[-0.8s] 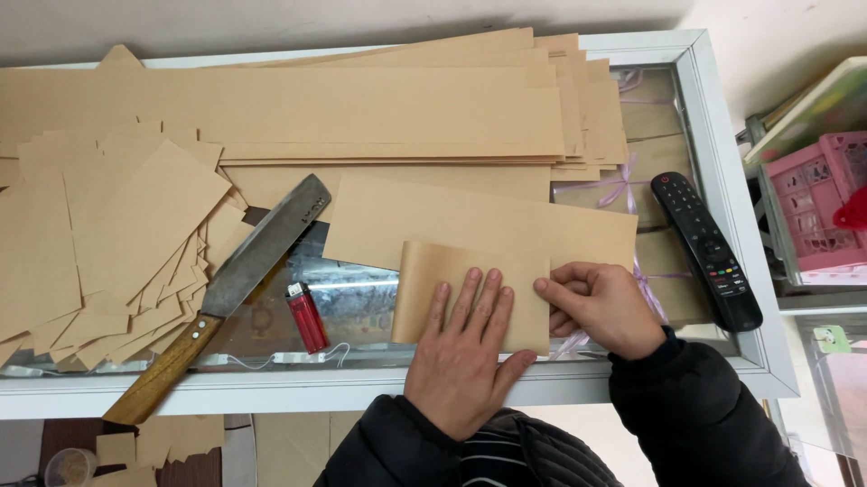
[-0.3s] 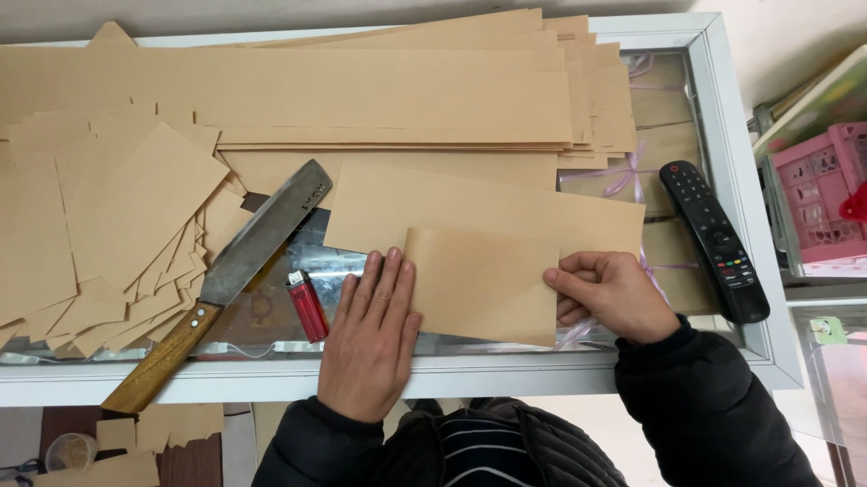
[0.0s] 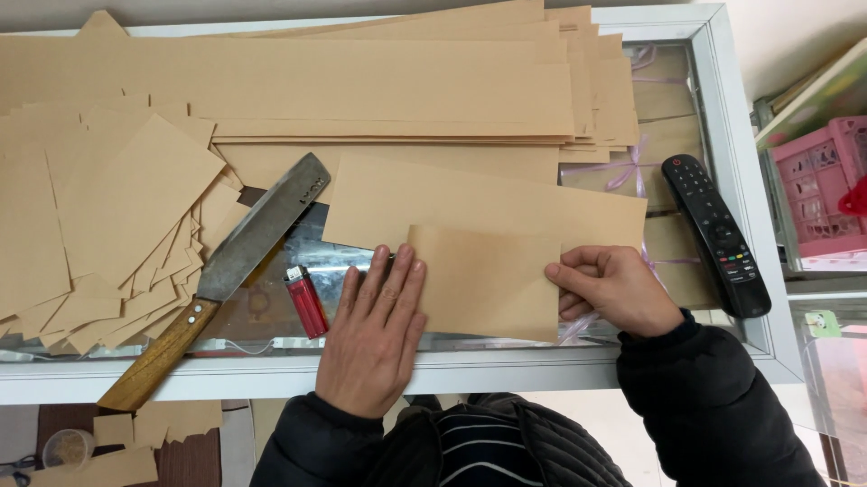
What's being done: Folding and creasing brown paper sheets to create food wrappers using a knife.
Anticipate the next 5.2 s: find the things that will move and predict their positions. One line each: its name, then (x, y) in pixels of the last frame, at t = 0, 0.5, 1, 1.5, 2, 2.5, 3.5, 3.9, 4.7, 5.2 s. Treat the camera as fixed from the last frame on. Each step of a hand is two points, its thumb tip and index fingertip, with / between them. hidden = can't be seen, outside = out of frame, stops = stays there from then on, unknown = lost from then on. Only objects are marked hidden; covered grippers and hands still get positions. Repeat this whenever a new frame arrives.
folded brown paper sheet: (484, 283) (482, 284) (483, 284) (477, 283) (531, 241) (490, 273) (487, 283) (489, 290) (483, 287) (482, 285)
red lighter: (306, 302) (306, 302) (306, 302) (306, 302) hidden hidden (319, 305) (391, 284) (390, 241) (389, 226)
right hand: (548, 270)/(553, 276) (548, 270)/(553, 278) (551, 271)/(555, 278) (545, 273)/(548, 282) (541, 259)/(537, 259) (521, 241)/(542, 237) (414, 309)/(415, 278) (402, 328)/(408, 281) stops

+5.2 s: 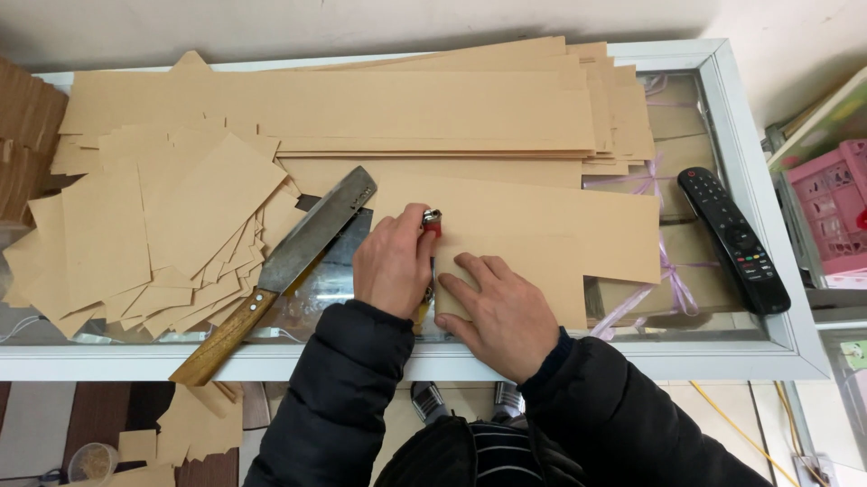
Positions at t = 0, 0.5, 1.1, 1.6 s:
red lighter: (431, 225) (432, 269) (430, 298) (431, 302)
left hand: (430, 238)/(429, 228) (432, 276)/(433, 266) (426, 309)/(429, 295) (426, 314)/(431, 305)
right hand: (440, 317)/(441, 278) (449, 311)/(447, 273) (458, 301)/(447, 275) (459, 304)/(445, 276)

